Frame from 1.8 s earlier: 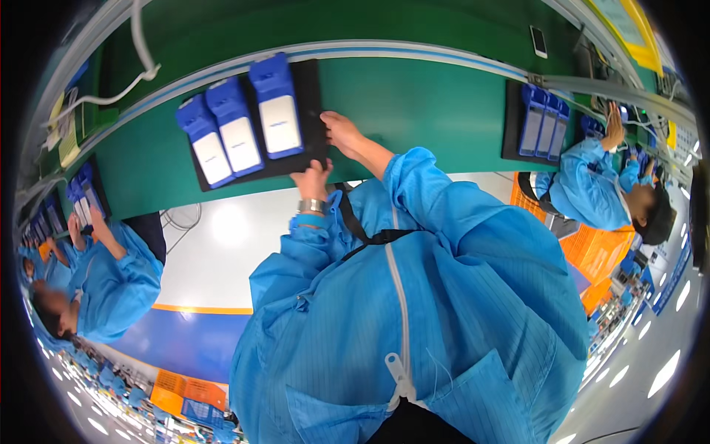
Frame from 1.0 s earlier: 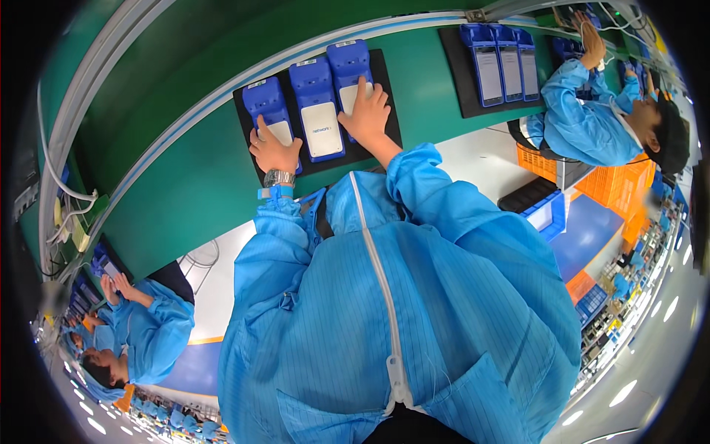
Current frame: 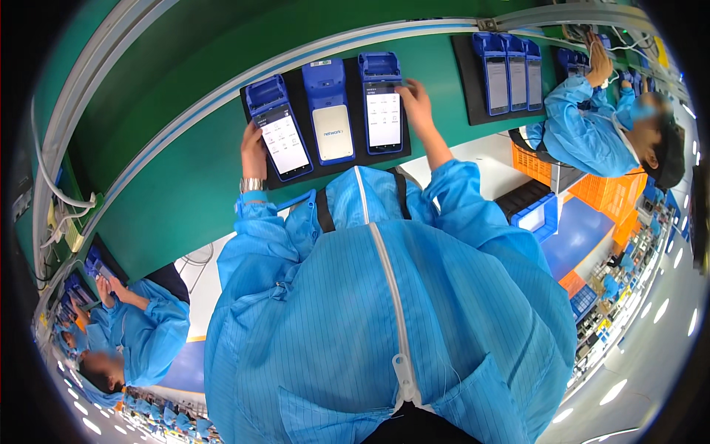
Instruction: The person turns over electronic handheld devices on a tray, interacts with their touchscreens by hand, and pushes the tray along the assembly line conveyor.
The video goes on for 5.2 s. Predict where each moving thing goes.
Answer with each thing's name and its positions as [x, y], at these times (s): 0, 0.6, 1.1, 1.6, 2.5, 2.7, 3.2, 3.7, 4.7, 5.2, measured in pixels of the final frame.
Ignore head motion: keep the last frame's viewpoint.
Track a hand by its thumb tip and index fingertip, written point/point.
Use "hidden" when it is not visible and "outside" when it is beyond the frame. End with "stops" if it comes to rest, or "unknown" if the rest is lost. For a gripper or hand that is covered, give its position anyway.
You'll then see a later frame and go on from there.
black foam tray: [327, 118] [327, 118] [327, 118] [327, 118] [327, 118] [324, 116] [363, 97] [396, 88] stops
blue handheld terminal: [278, 129] [279, 128] [280, 128] [279, 128] [286, 123] [284, 127] [327, 109] [371, 94] stops
blue handheld terminal: [330, 113] [329, 104] [330, 102] [329, 105] [323, 113] [323, 115] [369, 97] [410, 87] stops
blue handheld terminal: [383, 103] [384, 100] [384, 100] [384, 100] [362, 101] [360, 102] [408, 85] [444, 80] stops
left hand: [262, 130]/[260, 116] [253, 136]/[269, 128] [257, 134]/[270, 125] [261, 134]/[266, 123] [248, 133]/[248, 126] [248, 132]/[248, 126] [286, 116]/[285, 115] [297, 141]/[298, 135] [255, 178]/[264, 177] [254, 178]/[262, 176]
right hand: [393, 97]/[394, 85] [319, 126]/[346, 90] [342, 110]/[337, 93] [349, 96]/[336, 96] [351, 109]/[390, 85] [376, 106]/[401, 87] [422, 86]/[445, 80] [407, 140]/[412, 123] [377, 160]/[385, 153] [391, 182]/[396, 181]

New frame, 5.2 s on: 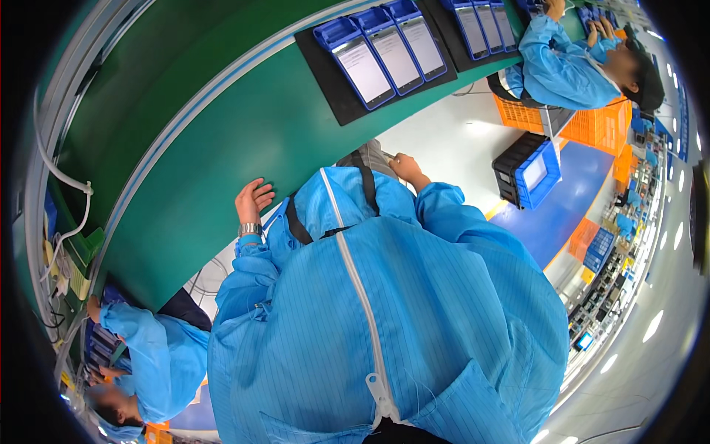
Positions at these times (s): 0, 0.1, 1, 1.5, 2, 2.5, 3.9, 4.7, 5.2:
black foam tray: hidden hidden hidden hidden [121, 347] [121, 347] [163, 215] [242, 147] [242, 147]
blue handheld terminal: hidden hidden hidden hidden [117, 360] [117, 360] [139, 239] [206, 165] [210, 187]
blue handheld terminal: hidden hidden hidden hidden [120, 353] [120, 353] [153, 226] [238, 143] [238, 143]
blue handheld terminal: hidden hidden hidden hidden [124, 343] [124, 343] [185, 202] [264, 109] [259, 109]
left hand: [254, 182]/[262, 179] [253, 183]/[261, 180] [261, 179]/[271, 177] [266, 180]/[272, 184] [320, 158]/[316, 149] [324, 174]/[325, 160] [245, 254]/[241, 245] [227, 164]/[187, 167] [192, 198]/[206, 169]
right hand: [389, 160]/[394, 158] [388, 159]/[392, 158] [351, 139]/[355, 136] [347, 135]/[351, 132] [295, 245]/[265, 228] [290, 246]/[253, 243] [197, 192]/[202, 190] [273, 125]/[289, 86] [287, 100]/[273, 95]

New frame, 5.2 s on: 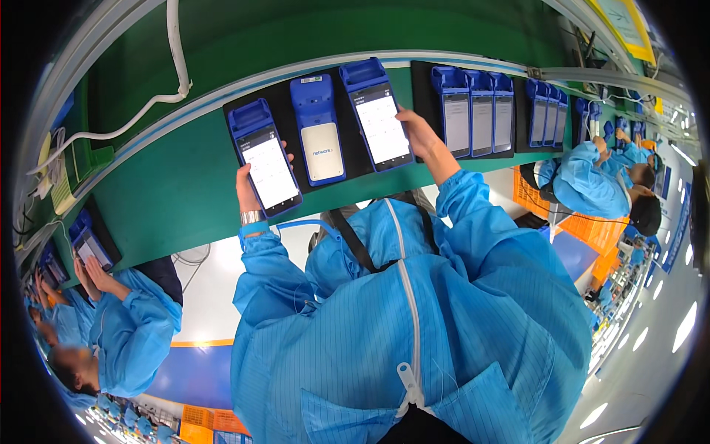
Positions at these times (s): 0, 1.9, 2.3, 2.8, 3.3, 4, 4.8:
blue handheld terminal: [264, 159] [270, 147] [276, 147] stops
blue handheld terminal: [377, 115] [375, 111] [375, 111] [359, 122] stops
left hand: [252, 165]/[273, 140] [243, 146]/[260, 134] [248, 144]/[267, 135] [255, 142]/[273, 136] [256, 137]/[277, 134] [280, 113]/[263, 114] [295, 99]/[278, 100]
right hand: [394, 118]/[375, 104] [326, 139]/[323, 120] [400, 103]/[395, 98] [379, 111]/[367, 108] unknown

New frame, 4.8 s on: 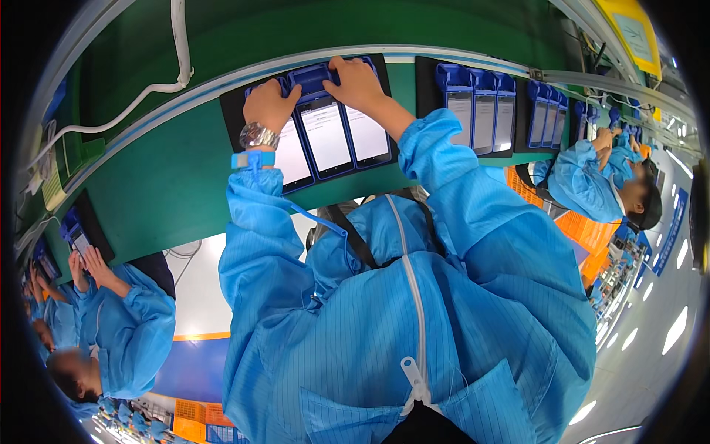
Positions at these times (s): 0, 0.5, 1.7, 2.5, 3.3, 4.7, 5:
black foam tray: [309, 124] [309, 124] [309, 124] [309, 124] [309, 124] [334, 118] [333, 117]
blue handheld terminal: [281, 138] [281, 138] [281, 138] [281, 138] [281, 138] [302, 124] [304, 125]
blue handheld terminal: [323, 122] [323, 122] [323, 122] [323, 122] [323, 122] [346, 117] [347, 118]
blue handheld terminal: [364, 113] [364, 113] [364, 113] [364, 113] [364, 113] [386, 113] [388, 114]
left hand: [297, 89]/[278, 91] [301, 81]/[296, 67] [259, 178]/[238, 166] [246, 166]/[224, 159] [238, 150]/[225, 139] [266, 139]/[247, 125] [267, 138]/[247, 126]
right hand: [328, 80]/[335, 66] [322, 79]/[314, 62] [531, 430]/[560, 434] [417, 171]/[409, 155] [407, 148]/[404, 130] [418, 148]/[424, 121] [418, 148]/[421, 122]

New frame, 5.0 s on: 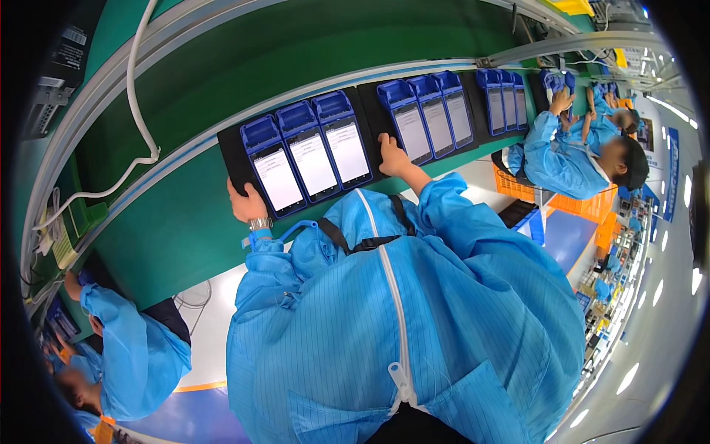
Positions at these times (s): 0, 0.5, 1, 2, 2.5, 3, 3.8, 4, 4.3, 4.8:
black foam tray: hidden hidden [100, 290] [100, 290] [145, 226] [182, 219] stops
blue handheld terminal: hidden hidden [96, 293] [96, 293] [152, 220] [194, 214] [191, 211] [196, 206] stops
blue handheld terminal: hidden hidden [89, 301] [89, 301] [134, 235] [171, 222] stops
left hand: [247, 184]/[227, 176] [247, 183]/[227, 177] [246, 184]/[227, 177] [212, 208]/[200, 199] [190, 216]/[170, 200] [240, 218]/[231, 203] [201, 216]/[196, 203] [190, 216]/[201, 199] [201, 210]/[196, 199] [183, 227]/[160, 217]

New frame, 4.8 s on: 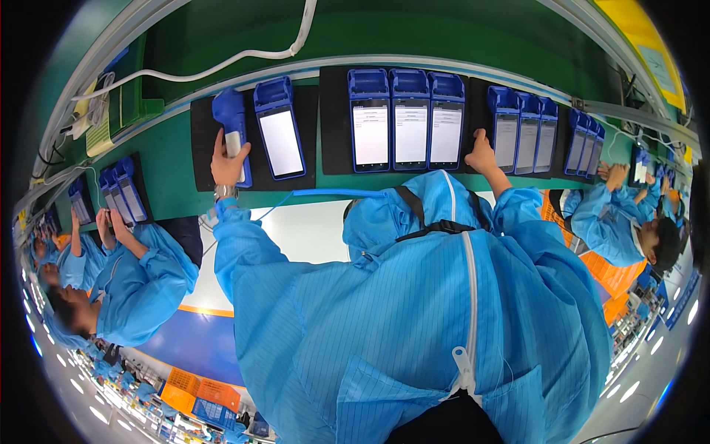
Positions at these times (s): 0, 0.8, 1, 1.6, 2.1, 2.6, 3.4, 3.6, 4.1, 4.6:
black foam tray: [515, 131] [515, 131] [515, 131] [515, 131] [515, 131] [510, 130] [575, 148] stops
blue handheld terminal: [505, 130] [505, 130] [505, 130] [505, 130] [505, 130] [488, 129] [567, 146] stops
blue handheld terminal: [527, 133] [527, 133] [527, 133] [527, 133] [527, 133] [518, 133] [582, 149] stops
blue handheld terminal: [546, 135] [546, 135] [546, 135] [546, 135] [546, 135] [540, 135] [593, 152] stops
black foam tray: [396, 120] [396, 120] [396, 120] [396, 120] [396, 120] [396, 120] [396, 120] [396, 120] [404, 125] [460, 124]
blue handheld terminal: [369, 121] [369, 121] [369, 121] [369, 121] [369, 121] [369, 121] [369, 121] [369, 121] [370, 127] [428, 121]
blue handheld terminal: [410, 120] [410, 120] [410, 120] [410, 120] [410, 120] [410, 120] [410, 120] [410, 120] [410, 124] [463, 123]
blue handheld terminal: [446, 121] [446, 121] [446, 121] [446, 121] [446, 121] [446, 121] [446, 121] [446, 121] [445, 123] [497, 128]
left hand: [246, 148]/[223, 130] [214, 140]/[228, 137] [213, 142]/[226, 137] [220, 150]/[214, 141] [394, 161]/[394, 143] [466, 139]/[450, 129] [527, 144]/[523, 139] [506, 159]/[506, 158] [421, 189]/[414, 177] [383, 142]/[365, 134]
right hand: [471, 155]/[477, 132] [470, 157]/[477, 132] [469, 157]/[477, 133] [468, 155]/[477, 133] [528, 169]/[530, 163] [538, 163]/[532, 167] [568, 175]/[571, 172] [523, 150]/[520, 141] [434, 119]/[433, 117] [491, 126]/[491, 124]

